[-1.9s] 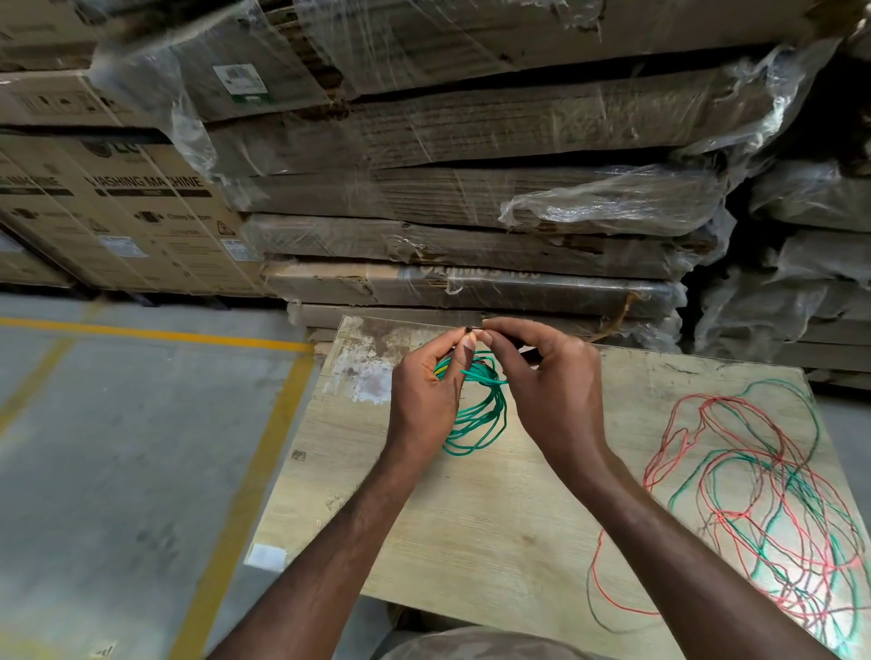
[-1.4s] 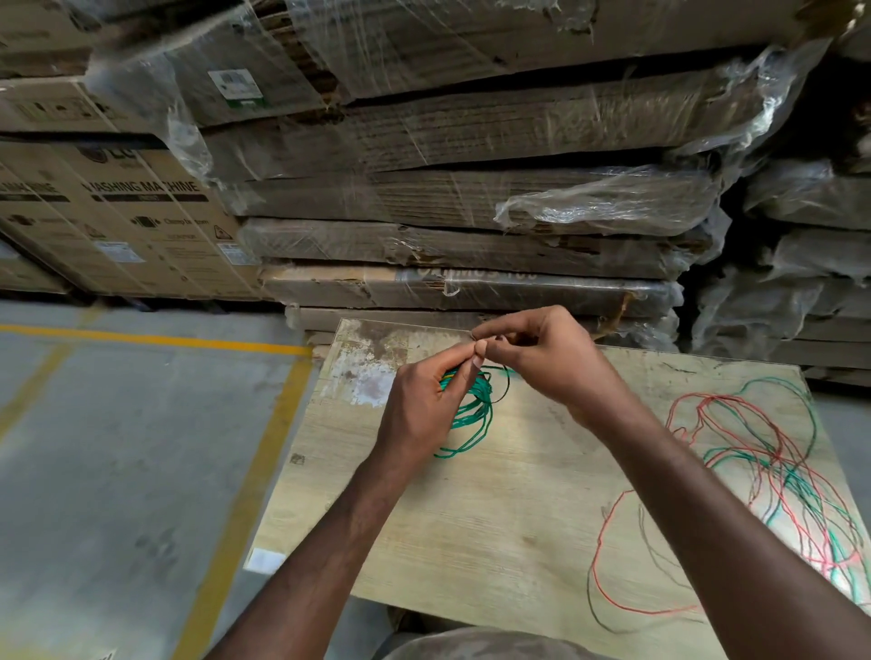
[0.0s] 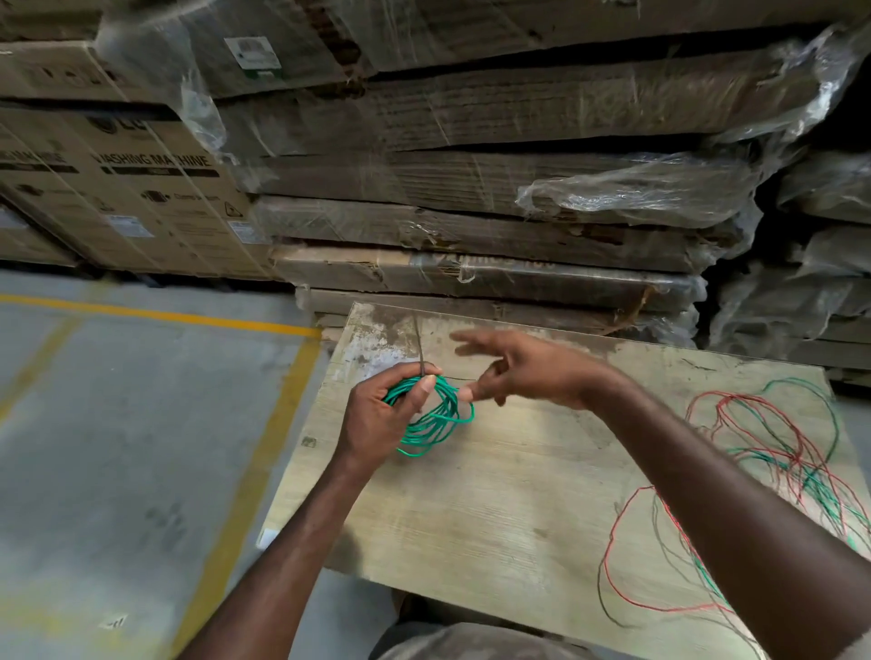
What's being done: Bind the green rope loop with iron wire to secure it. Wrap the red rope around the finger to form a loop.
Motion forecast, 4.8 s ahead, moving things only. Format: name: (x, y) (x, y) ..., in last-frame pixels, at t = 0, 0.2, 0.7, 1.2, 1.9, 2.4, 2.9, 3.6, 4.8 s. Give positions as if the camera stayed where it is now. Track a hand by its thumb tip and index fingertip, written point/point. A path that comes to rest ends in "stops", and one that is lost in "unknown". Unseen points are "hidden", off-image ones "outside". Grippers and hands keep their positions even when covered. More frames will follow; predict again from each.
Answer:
green rope coil with wire tie: (430, 414) (415, 413) (383, 399) (383, 390) (381, 387) (375, 376) stops
red rope: (769, 469) (769, 469) (769, 469) (769, 469) (769, 469) (769, 469) (769, 469) (769, 469) (733, 513)
left hand: (427, 381)/(435, 373) (406, 378)/(416, 368) (366, 366)/(366, 362) (374, 377)/(369, 365) (354, 366)/(355, 353) (371, 385)/(375, 363) (539, 455)/(556, 434) (666, 516)/(691, 501) (748, 602)/(732, 605)
right hand: (464, 399)/(449, 339) (426, 402)/(419, 393) (388, 386)/(392, 383) (388, 376)/(394, 373) (394, 361)/(396, 370) (425, 386)/(420, 385) (582, 463)/(573, 453) (784, 615)/(765, 582) (751, 636)/(754, 639)

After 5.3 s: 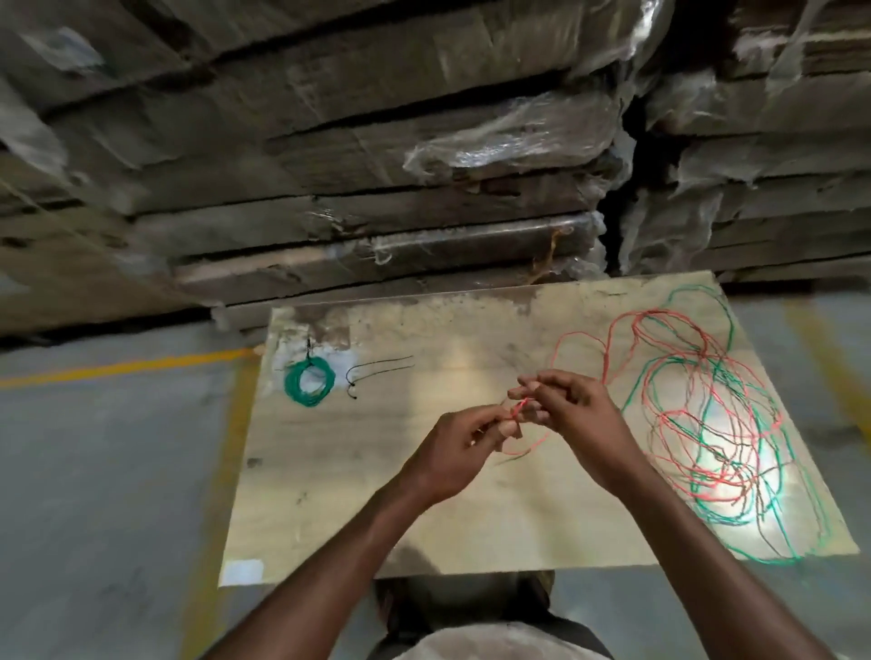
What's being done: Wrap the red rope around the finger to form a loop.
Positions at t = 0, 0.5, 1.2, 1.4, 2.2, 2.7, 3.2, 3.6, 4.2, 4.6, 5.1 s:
red rope: (680, 401) (662, 398) (679, 385) (679, 393) (659, 381) (635, 404) (676, 400) (681, 402) (456, 347) (403, 300) (385, 290)
left hand: (508, 423)/(514, 436) (385, 379)/(403, 388) (425, 334)/(442, 330) (433, 323)/(458, 306) (377, 291)/(371, 266) (454, 345)/(482, 321) (387, 265)/(403, 236) (373, 256)/(356, 219) (437, 360)/(472, 339) (364, 271)/(401, 235) (394, 288)/(403, 248)
right hand: (532, 389)/(521, 388) (422, 359)/(421, 360) (501, 326)/(490, 323) (503, 335)/(489, 328) (466, 358)/(461, 378) (508, 254)/(514, 267) (456, 385)/(454, 398) (454, 421)/(430, 423) (521, 243)/(527, 265) (483, 368)/(489, 388) (520, 403)/(513, 424)

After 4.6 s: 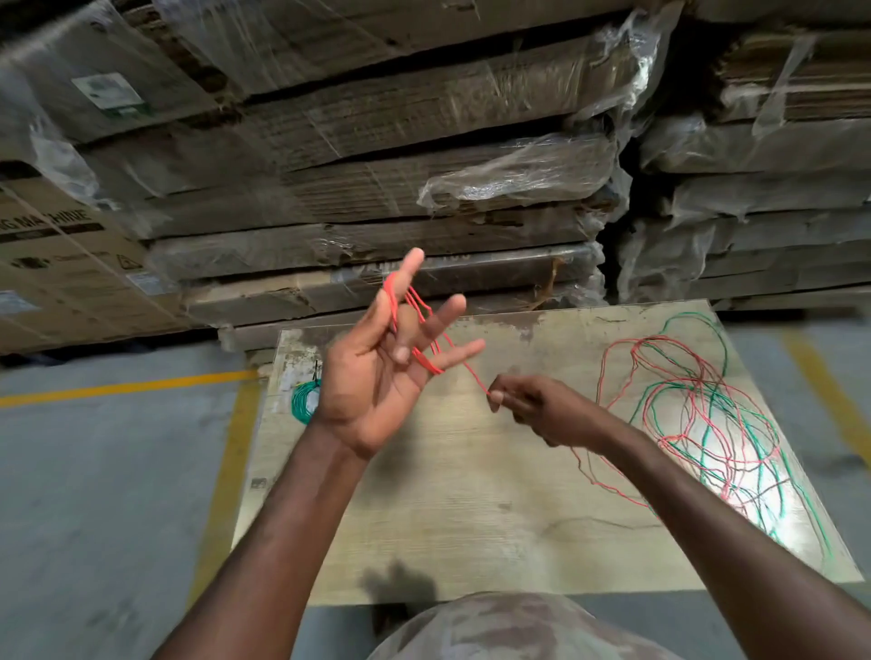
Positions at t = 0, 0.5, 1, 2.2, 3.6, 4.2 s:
red rope: (412, 324) (398, 316) (470, 394) (444, 369) (344, 321) (459, 417)
left hand: (388, 297)/(422, 264) (411, 312)/(420, 276) (466, 386)/(510, 371) (441, 362)/(469, 340) (350, 314)/(357, 282) (455, 405)/(499, 377)
right hand: (493, 390)/(499, 410) (533, 422)/(526, 442) (560, 282)/(573, 300) (548, 274)/(555, 299) (551, 371)/(545, 389) (557, 286)/(560, 307)

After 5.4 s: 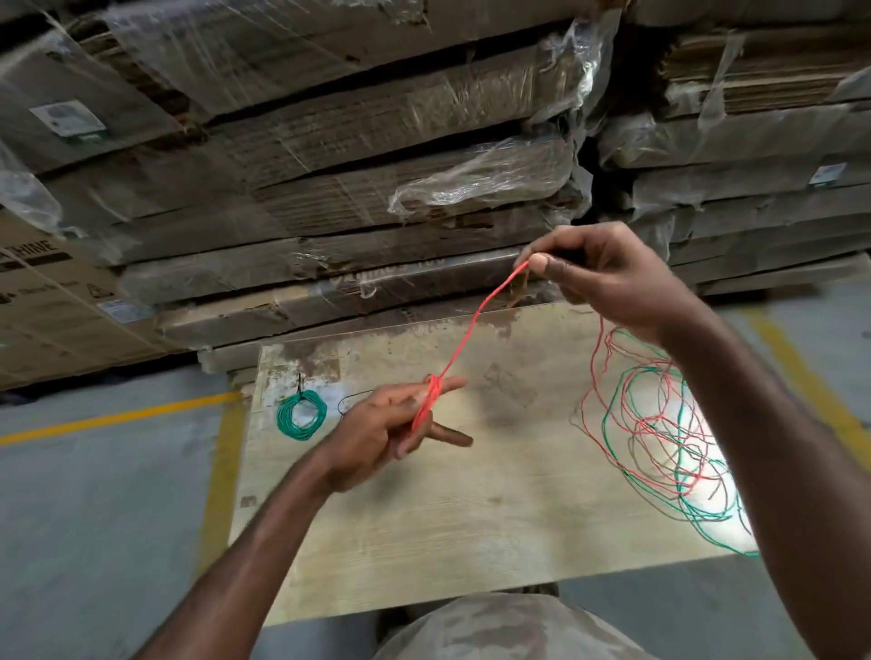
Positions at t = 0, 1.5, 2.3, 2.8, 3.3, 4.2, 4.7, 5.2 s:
red rope: (429, 400) (395, 388) (407, 364) (373, 340) (439, 431) (344, 318) (423, 375) (431, 398)
left hand: (427, 394)/(458, 384) (397, 368)/(417, 374) (391, 341)/(435, 304) (365, 324)/(367, 292) (436, 417)/(458, 446) (327, 298)/(345, 268) (426, 373)/(437, 382) (416, 390)/(464, 366)
right hand: (535, 263)/(523, 266) (518, 317)/(511, 335) (480, 352)/(477, 367) (464, 443)/(469, 462) (533, 238)/(535, 260) (452, 476)/(442, 488) (525, 319)/(522, 345) (495, 341)/(498, 361)

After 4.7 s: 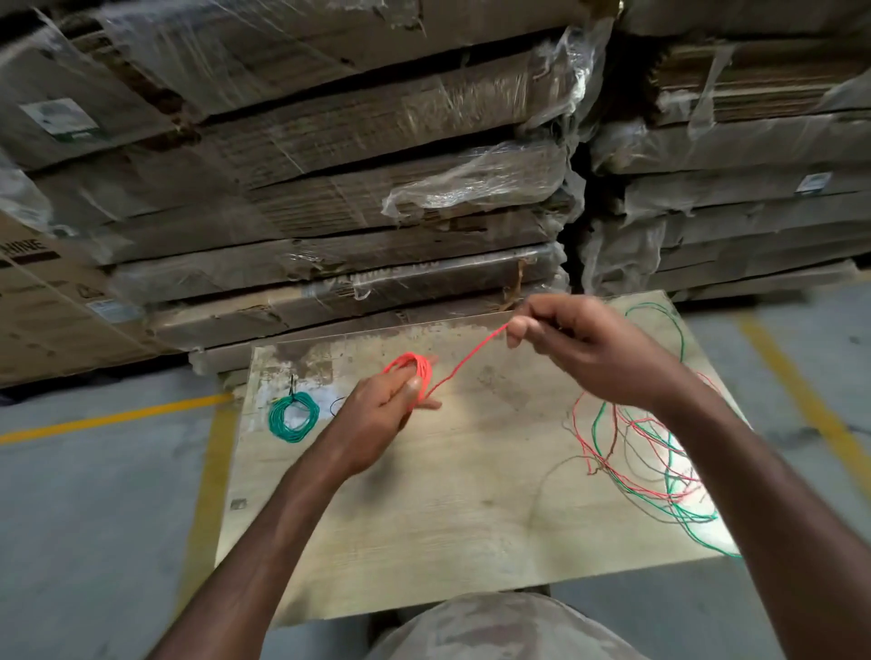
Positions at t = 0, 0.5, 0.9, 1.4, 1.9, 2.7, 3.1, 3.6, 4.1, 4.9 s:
red rope: (415, 377) (423, 400) (365, 325) (374, 338) (446, 401) (347, 315) (399, 363) (429, 392) (342, 288) (446, 411)
left hand: (418, 375)/(429, 384) (407, 392)/(455, 368) (342, 307)/(375, 272) (380, 326)/(392, 302) (439, 391)/(477, 360) (326, 302)/(336, 275) (398, 350)/(428, 353) (414, 388)/(457, 347) (321, 273)/(342, 237) (441, 400)/(478, 396)
right hand: (516, 322)/(513, 347) (487, 343)/(490, 363) (446, 444)/(445, 462) (476, 402)/(469, 421) (492, 288)/(503, 307) (449, 440)/(451, 467) (509, 297)/(511, 322) (474, 299)/(488, 317) (430, 433)/(411, 447) (504, 307)/(509, 327)

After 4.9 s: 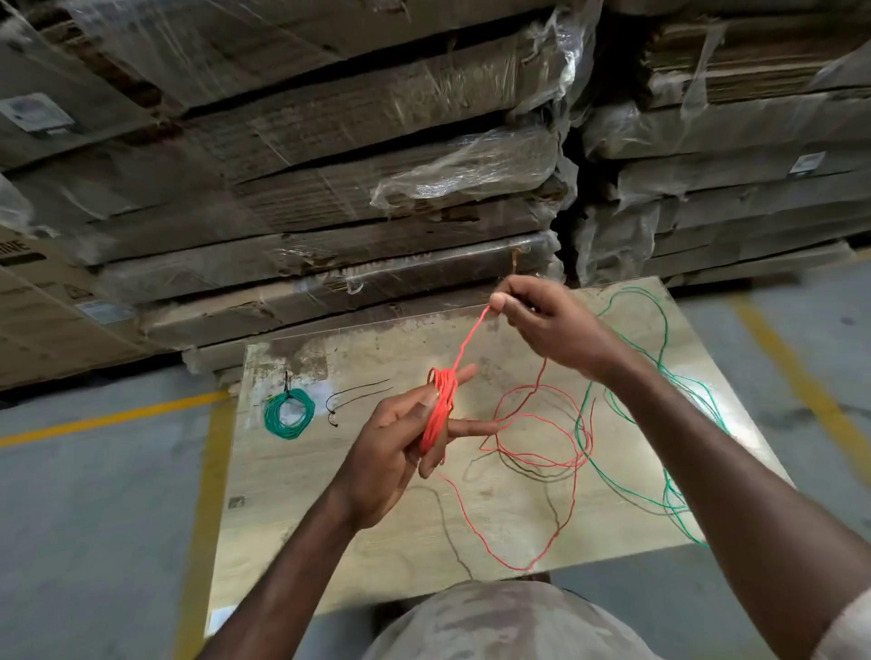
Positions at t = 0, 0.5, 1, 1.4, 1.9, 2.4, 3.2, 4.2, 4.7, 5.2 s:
red rope: (440, 406) (379, 348) (351, 323) (374, 373) (418, 406) (348, 323) (445, 420) (352, 327) (419, 379) (372, 350)
left hand: (433, 395)/(471, 389) (342, 327)/(397, 302) (341, 302)/(362, 281) (386, 370)/(399, 385) (400, 395)/(455, 369) (318, 303)/(356, 277) (443, 408)/(477, 392) (346, 307)/(379, 317) (424, 367)/(438, 395) (337, 321)/(401, 308)
right hand: (496, 298)/(501, 318) (439, 406)/(450, 426) (445, 446)/(425, 450) (513, 315)/(515, 341) (489, 320)/(489, 336) (455, 431)/(440, 438) (516, 283)/(516, 305) (446, 450)/(431, 455) (472, 307)/(476, 324) (464, 375)/(453, 386)

